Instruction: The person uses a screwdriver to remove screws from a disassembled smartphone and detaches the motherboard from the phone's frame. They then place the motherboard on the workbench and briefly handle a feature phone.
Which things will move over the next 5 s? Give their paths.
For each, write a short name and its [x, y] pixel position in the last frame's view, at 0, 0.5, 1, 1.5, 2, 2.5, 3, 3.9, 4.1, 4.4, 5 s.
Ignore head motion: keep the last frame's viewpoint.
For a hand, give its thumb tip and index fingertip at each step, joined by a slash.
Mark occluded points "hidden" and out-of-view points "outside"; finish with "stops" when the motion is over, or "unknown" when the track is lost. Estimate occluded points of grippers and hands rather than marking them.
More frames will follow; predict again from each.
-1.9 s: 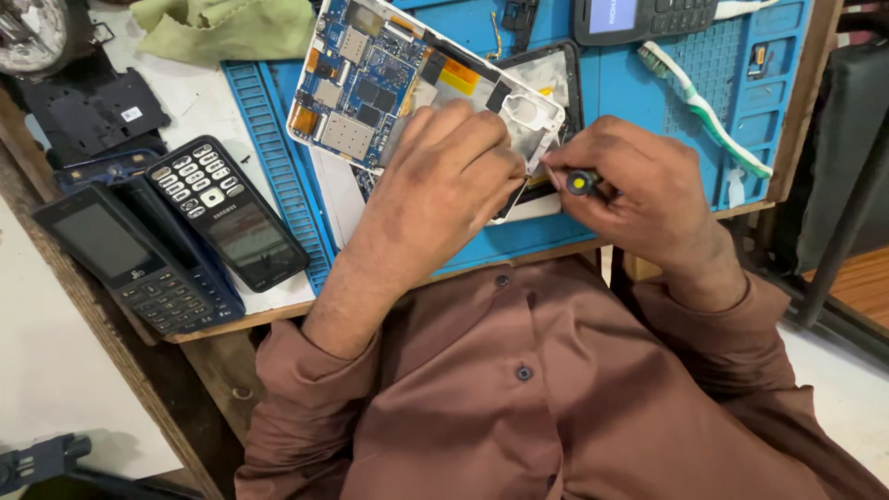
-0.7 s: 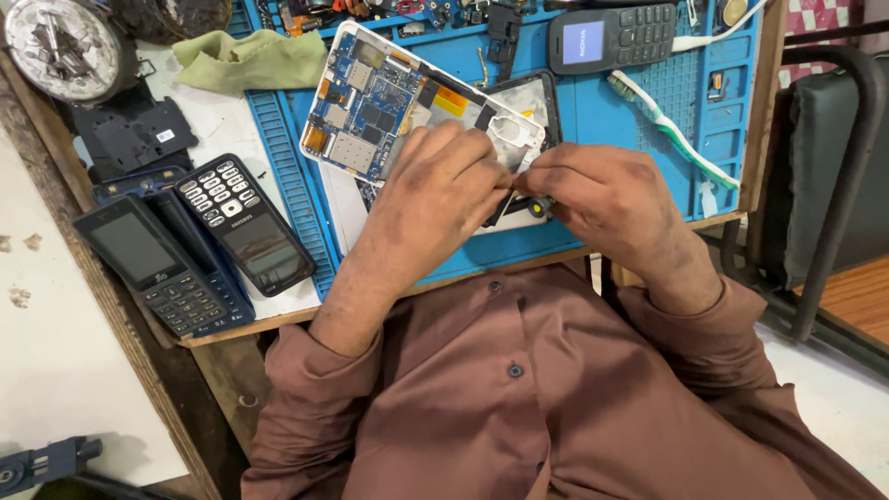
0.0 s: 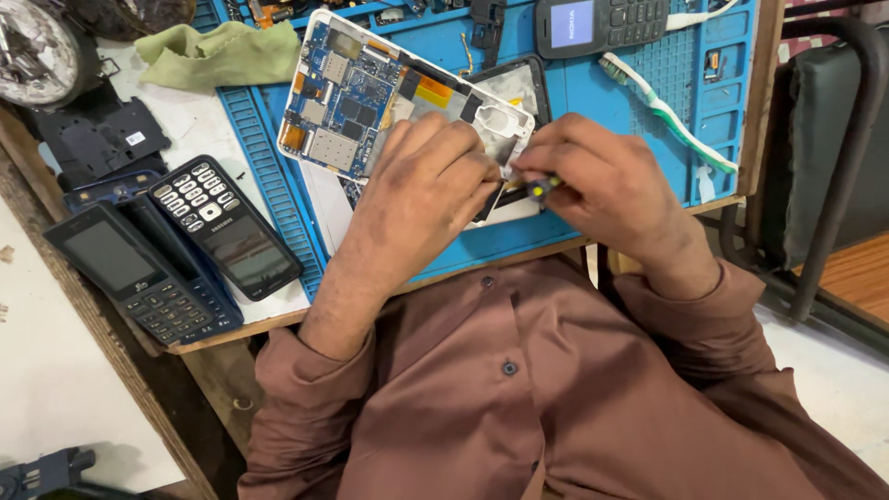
white smartphone frame with blue motherboard: [404, 115] [407, 115] [403, 115] [404, 114] [403, 111] [412, 109] [412, 112] [408, 121] [407, 121] [416, 123] [428, 115]
yellow and black screwdriver: [539, 187] [537, 181] [551, 180] [537, 190] [659, 168] [699, 160] [704, 164] [835, 148] [835, 160] [825, 164] [718, 185]
left hand: [495, 189]/[485, 174] [497, 184]/[490, 169] [495, 190]/[490, 171] [494, 191]/[486, 174] [494, 188]/[490, 173] [498, 184]/[494, 169] [498, 187]/[494, 172] [491, 188]/[491, 172] [490, 191]/[490, 174] [492, 187]/[495, 172] [509, 176]/[502, 164]
right hand: [541, 181]/[522, 161] [543, 180]/[517, 160] [527, 186]/[515, 163] [525, 190]/[519, 168] [619, 168]/[626, 157] [663, 159]/[674, 145] [664, 164]/[674, 152] outside/[854, 84] outside/[841, 107] outside/[812, 149] [802, 180]/[698, 178]

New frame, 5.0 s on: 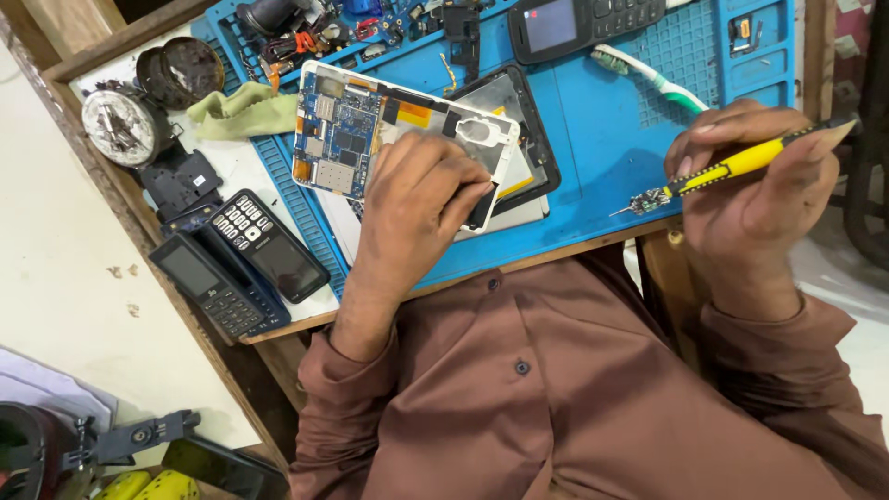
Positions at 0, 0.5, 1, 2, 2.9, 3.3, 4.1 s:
white smartphone frame with blue motherboard: [403, 146] [409, 155] [410, 169] [412, 181] [408, 182] [404, 181] [400, 183]
yellow and black screwdriver: [729, 167] [688, 184] [665, 183] [663, 186] [658, 184] [653, 184] [647, 190]
left hand: [489, 187]/[477, 178] [499, 182]/[480, 176] [505, 158]/[476, 157] [510, 187]/[471, 184] [496, 230]/[478, 207] [510, 229]/[475, 197] [503, 207]/[478, 205]
right hand: [824, 152]/[712, 160] [762, 177]/[660, 170] [718, 170]/[635, 174] [718, 168]/[635, 167] [710, 164]/[628, 171] [705, 169]/[627, 171] [695, 175]/[620, 179]

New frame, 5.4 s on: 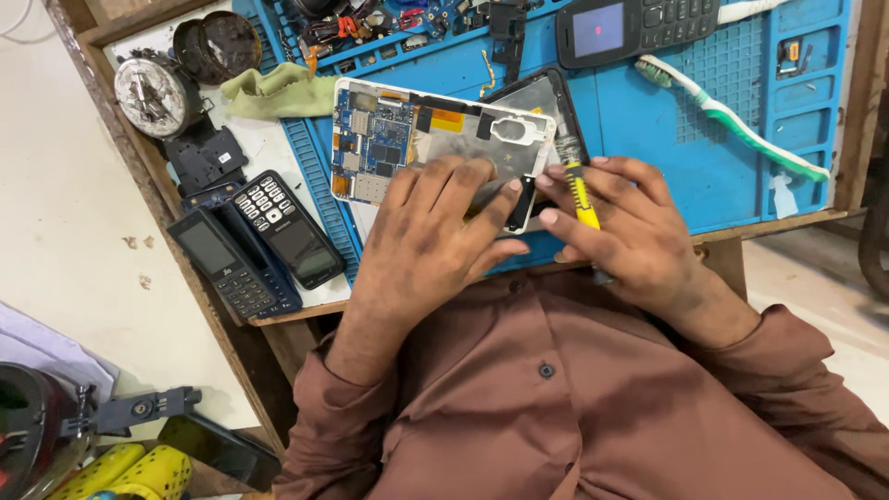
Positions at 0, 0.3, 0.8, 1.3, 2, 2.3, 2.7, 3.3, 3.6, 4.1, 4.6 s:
white smartphone frame with blue motherboard: [442, 156] [440, 154] [434, 150] [427, 175] [427, 169] [429, 147] [436, 158] [444, 164] [453, 167] [456, 171] [453, 176]
yellow and black screwdriver: [582, 201] [588, 204] [586, 198] [591, 172] [589, 161] [594, 143] [607, 159] [549, 211] [536, 220] [531, 211] [527, 217]
left hand: [522, 251]/[512, 187] [520, 251]/[507, 186] [523, 251]/[504, 188] [423, 244]/[300, 172] [399, 222]/[352, 137] [404, 242]/[343, 94] [320, 163]/[393, 98] [327, 160]/[398, 102] [335, 157]/[398, 97] [338, 163]/[408, 103] [344, 157]/[406, 96]
right hand: [555, 248]/[547, 212] [550, 251]/[545, 219] [547, 242]/[541, 213] [515, 280]/[554, 193] [498, 269]/[530, 190] [489, 267]/[536, 178] [557, 200]/[569, 176] [514, 249]/[518, 240] [514, 248]/[511, 254] [515, 249]/[513, 247] [517, 262]/[508, 260]

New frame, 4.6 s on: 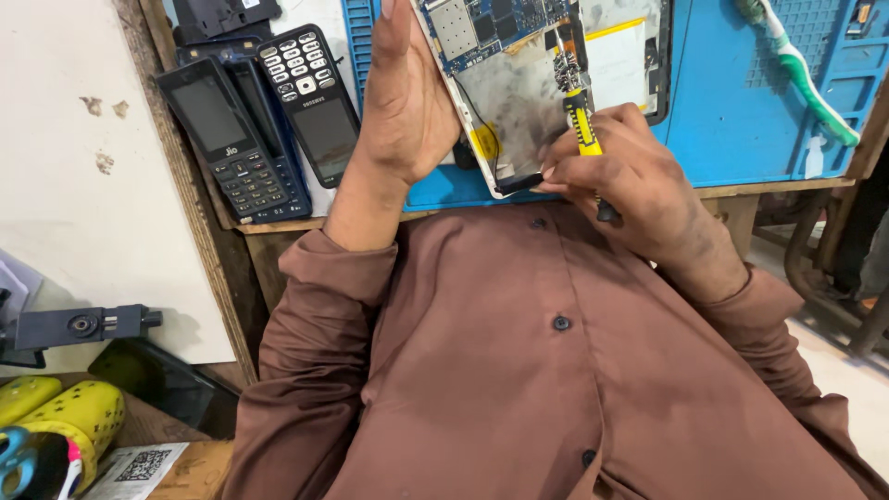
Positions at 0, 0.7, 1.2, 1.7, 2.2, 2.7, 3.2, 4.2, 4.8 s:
yellow and black screwdriver: [583, 129] [566, 145] [591, 128] [591, 118] [594, 115] [586, 114] [557, 154] [543, 160] [541, 163]
left hand: [384, 13]/outside [385, 14]/outside [387, 11]/outside [385, 13]/outside [385, 9]/outside [385, 10]/outside [386, 10]/outside [385, 3]/outside [402, 3]/outside
right hand: [553, 187]/[559, 172] [549, 188]/[547, 184] [542, 174]/[561, 170] [537, 179]/[565, 172] [542, 171]/[563, 169] [535, 171]/[560, 165] [515, 198]/[545, 188] [520, 191]/[529, 189] [525, 191]/[538, 188]

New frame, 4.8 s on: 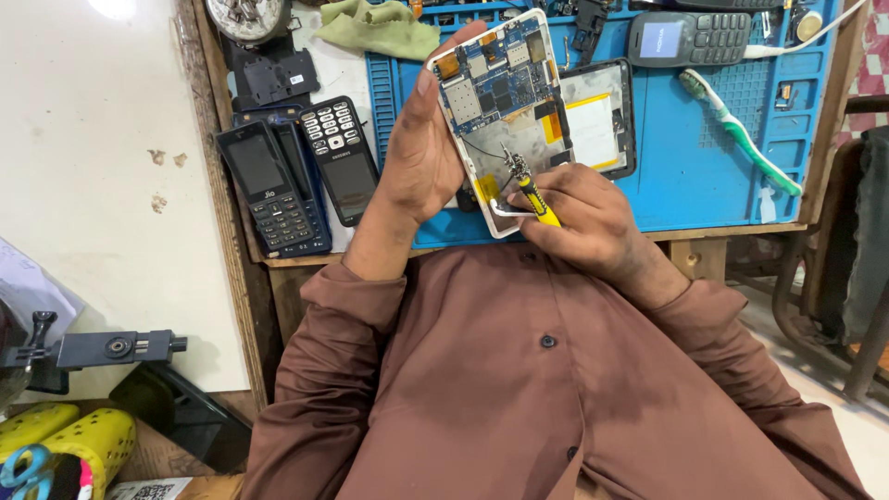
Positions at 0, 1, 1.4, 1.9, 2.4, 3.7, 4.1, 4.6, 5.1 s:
white smartphone frame with blue motherboard: [506, 122] [505, 128] [505, 124] [520, 111] [518, 117] [511, 124] [516, 126] stops
yellow and black screwdriver: [536, 203] [537, 201] [543, 199] [547, 190] [556, 192] [558, 204] [543, 208] [537, 209] [537, 199]
left hand: [424, 79]/[477, 38] [434, 84]/[465, 40] [442, 83]/[463, 38] [452, 70]/[477, 18] [459, 82]/[474, 32] [443, 80]/[475, 50] [444, 75]/[477, 47] [461, 76]/[485, 46] [453, 72]/[480, 39]
right hand: [523, 227]/[534, 224] [519, 226]/[527, 223] [516, 221]/[531, 220] [529, 208]/[546, 211] [528, 211]/[546, 212] [529, 230]/[547, 226] stops

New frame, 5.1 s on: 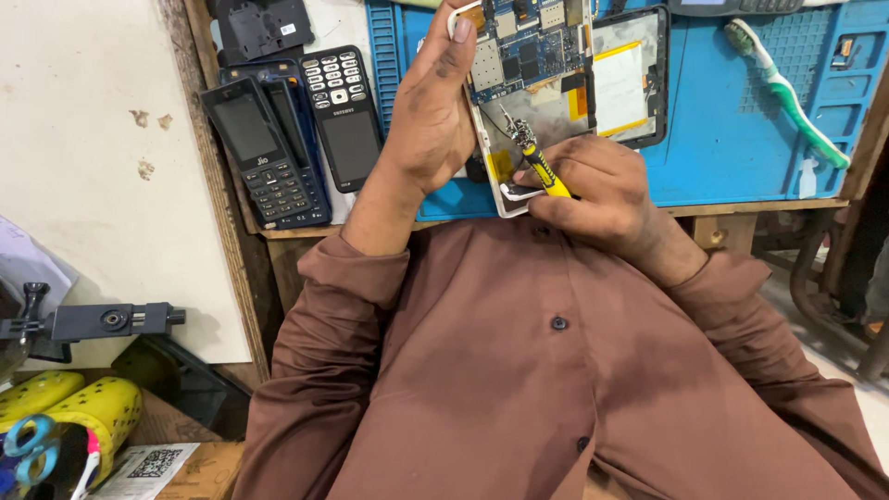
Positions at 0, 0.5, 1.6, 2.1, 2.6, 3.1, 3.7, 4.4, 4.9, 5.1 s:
white smartphone frame with blue motherboard: [532, 92] [530, 93] [529, 93] [531, 91] [532, 89] [531, 90] [528, 90] [528, 87] [546, 83] [548, 81]
yellow and black screwdriver: [545, 172] [550, 169] [559, 162] [561, 158] [561, 153] [566, 147] [574, 155] [537, 195] outside outside
left hand: [457, 28]/outside [453, 28]/outside [435, 29]/[484, 0] [437, 27]/[488, 6] [436, 24]/[487, 3] [441, 25]/[492, 1] [432, 21]/outside [437, 18]/outside [467, 15]/outside [500, 50]/outside
right hand: [530, 204]/[545, 203] [527, 203]/[546, 199] [528, 192]/[550, 192] [526, 191]/[545, 190] [528, 190]/[546, 187] [541, 181]/[555, 188] [546, 202]/[557, 200] [527, 275]/[536, 232] [603, 87]/[660, 41] [587, 68]/[646, 28]

